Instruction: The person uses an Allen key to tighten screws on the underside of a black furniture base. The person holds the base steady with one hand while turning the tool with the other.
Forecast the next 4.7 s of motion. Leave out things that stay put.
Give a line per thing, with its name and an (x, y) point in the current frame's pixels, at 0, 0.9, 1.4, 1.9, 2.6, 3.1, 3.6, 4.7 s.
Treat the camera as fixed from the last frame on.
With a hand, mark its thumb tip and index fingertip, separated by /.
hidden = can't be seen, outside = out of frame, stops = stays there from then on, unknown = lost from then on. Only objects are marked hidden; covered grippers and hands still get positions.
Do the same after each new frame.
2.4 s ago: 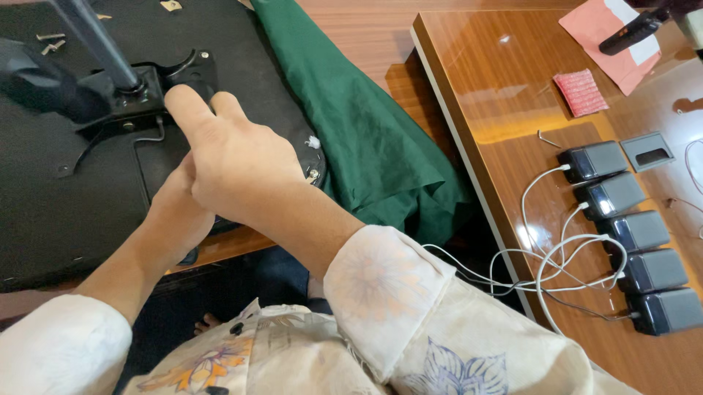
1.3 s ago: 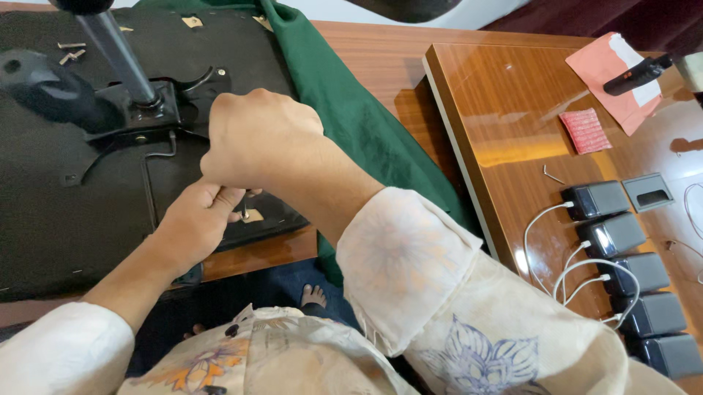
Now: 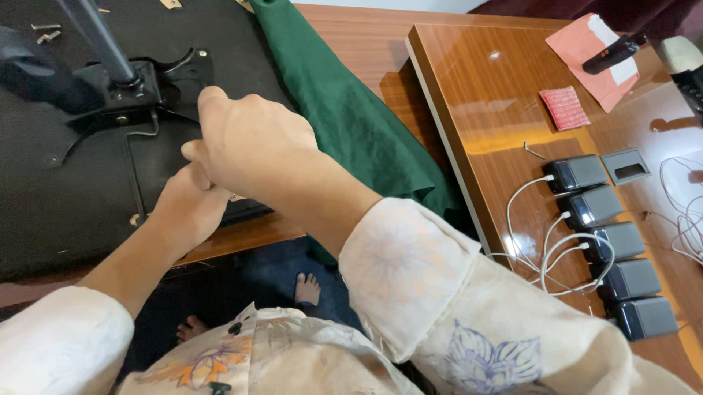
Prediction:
left hand: (232, 177)/(229, 175) (233, 175)/(232, 162) (219, 170)/(217, 144) (220, 170)/(216, 165) (222, 171)/(214, 160) (214, 182)/(217, 168) (208, 191)/(211, 185) (216, 174)/(207, 163)
right hand: (191, 156)/(227, 128) (224, 166)/(237, 130) (204, 160)/(222, 130) (197, 168)/(178, 121) (196, 157)/(197, 131) (204, 191)/(171, 133) (187, 185)/(156, 131) (179, 171)/(163, 132)

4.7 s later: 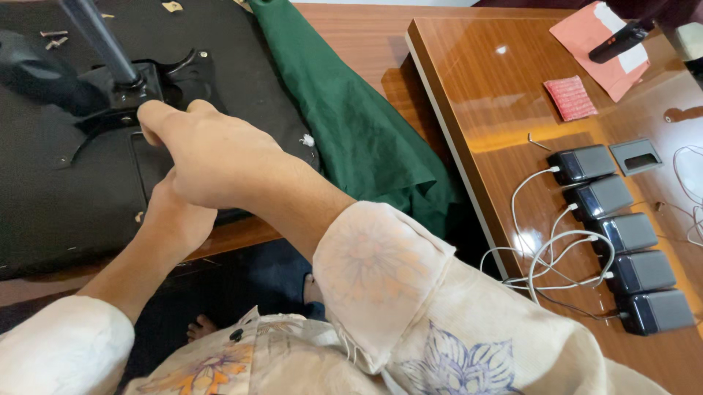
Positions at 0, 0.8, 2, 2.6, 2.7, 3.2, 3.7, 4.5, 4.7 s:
black-handled screwdriver: hidden hidden hidden hidden hidden hidden hidden (239, 134) (223, 136)
left hand: (216, 179)/(207, 168) (213, 173)/(209, 167) (258, 192)/(255, 190) (273, 201)/(266, 193) (281, 203)/(277, 202) (246, 211)/(239, 204) (235, 204)/(229, 200) (224, 223)/(230, 215) (224, 223)/(230, 215)
right hand: (178, 178)/(161, 139) (184, 161)/(176, 129) (218, 175)/(209, 106) (246, 170)/(237, 109) (245, 167)/(228, 111) (225, 178)/(205, 119) (236, 165)/(225, 113) (240, 146)/(238, 107) (226, 141)/(212, 108)

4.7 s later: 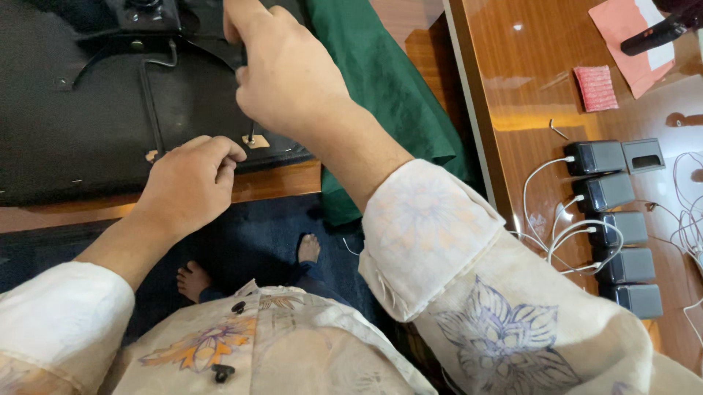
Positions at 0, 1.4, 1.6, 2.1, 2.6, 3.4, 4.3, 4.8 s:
black-handled screwdriver: (244, 64) hidden hidden hidden hidden hidden hidden (230, 156)
silver screw: (249, 140) hidden hidden hidden hidden hidden (218, 156) (229, 165)
left hand: (229, 164)/(237, 157) (210, 161)/(224, 150) (210, 163)/(229, 154) (211, 164)/(222, 153) (209, 168)/(237, 154) (185, 189)/(209, 169) (154, 207)/(182, 174) (161, 205)/(189, 182)
right hand: (246, 70)/(236, 27) (225, 110)/(208, 54) (214, 93)/(209, 47) (222, 93)/(207, 59) (236, 100)/(226, 60) (206, 99)/(169, 47) (199, 101)/(150, 31) (219, 104)/(198, 63)

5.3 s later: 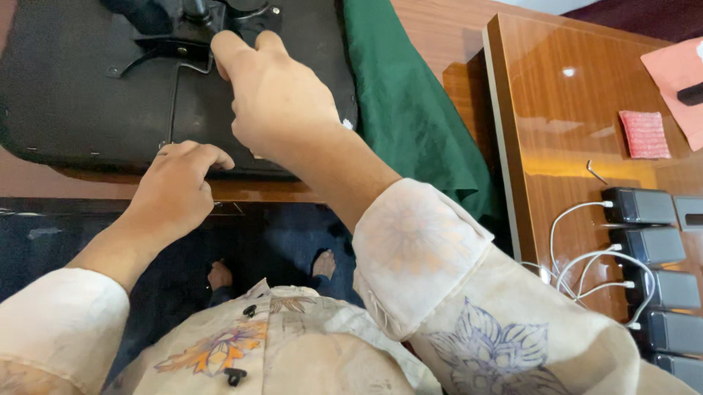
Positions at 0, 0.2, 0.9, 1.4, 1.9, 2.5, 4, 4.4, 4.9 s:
black-handled screwdriver: (259, 128) (259, 120) (261, 89) hidden hidden hidden hidden hidden (320, 61)
silver screw: (255, 155) (256, 153) (257, 149) hidden hidden hidden hidden hidden (247, 134)
left hand: (197, 182)/(226, 164) (196, 179)/(224, 162) (199, 179)/(226, 166) (217, 168)/(228, 170) (260, 140)/(255, 124) (259, 138)/(263, 120) (246, 169)/(235, 159) (233, 163)/(224, 165) (214, 156)/(223, 141)
right hand: (247, 109)/(230, 68) (263, 121)/(235, 73) (263, 106)/(258, 70) (238, 119)/(233, 79) (250, 115)/(243, 74) (242, 122)/(226, 78) (252, 124)/(244, 71) (239, 112)/(221, 64) (316, 51)/(333, 13)

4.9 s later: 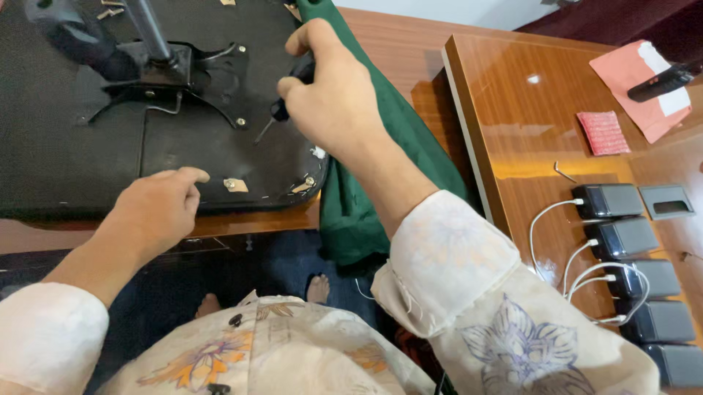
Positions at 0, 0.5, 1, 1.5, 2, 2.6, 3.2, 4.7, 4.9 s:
black-handled screwdriver: (290, 93) (314, 120) (336, 108) (330, 110) (329, 117) (329, 122) hidden hidden hidden
left hand: (193, 192)/(201, 176) (189, 180)/(193, 173) (190, 174)/(196, 167) (194, 175)/(200, 168) (195, 179)/(200, 171) (196, 179)/(203, 170) (293, 171)/(298, 147) (309, 177)/(307, 164) (307, 176)/(305, 165)
right hand: (285, 84)/(298, 48) (318, 99)/(324, 69) (327, 115)/(333, 89) (322, 121)/(326, 95) (328, 130)/(325, 105) (328, 135)/(323, 109) (271, 148)/(268, 98) (286, 166)/(263, 111) (276, 143)/(256, 92)

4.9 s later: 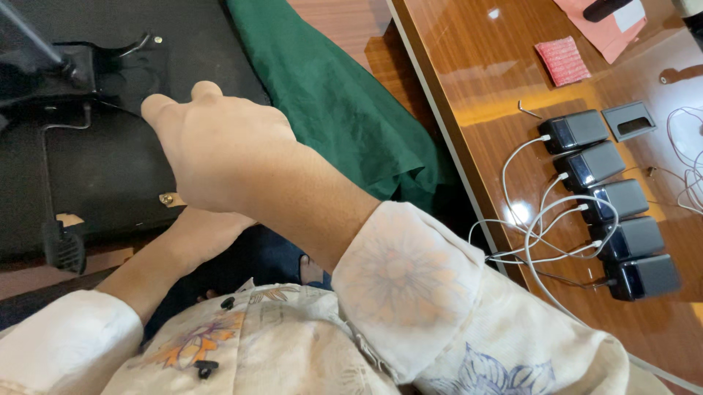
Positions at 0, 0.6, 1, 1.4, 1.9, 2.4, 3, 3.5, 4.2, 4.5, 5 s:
left hand: (263, 192)/(259, 177) (246, 167)/(242, 155) (235, 162)/(231, 153) (221, 160)/(220, 153) (218, 180)/(213, 177) (242, 217)/(239, 185) (253, 226)/(248, 182) (253, 228)/(251, 183) (253, 218)/(249, 189) (251, 224)/(252, 183) (252, 220)/(251, 190)
right hand: (204, 176)/(164, 119) (188, 169)/(150, 97) (144, 195)/(123, 130) (148, 176)/(121, 125) (181, 161)/(138, 101) (230, 143)/(199, 112) (250, 147)/(221, 115) (246, 144)/(216, 113) (235, 165)/(224, 119) (250, 158)/(239, 113) (242, 157)/(222, 116)

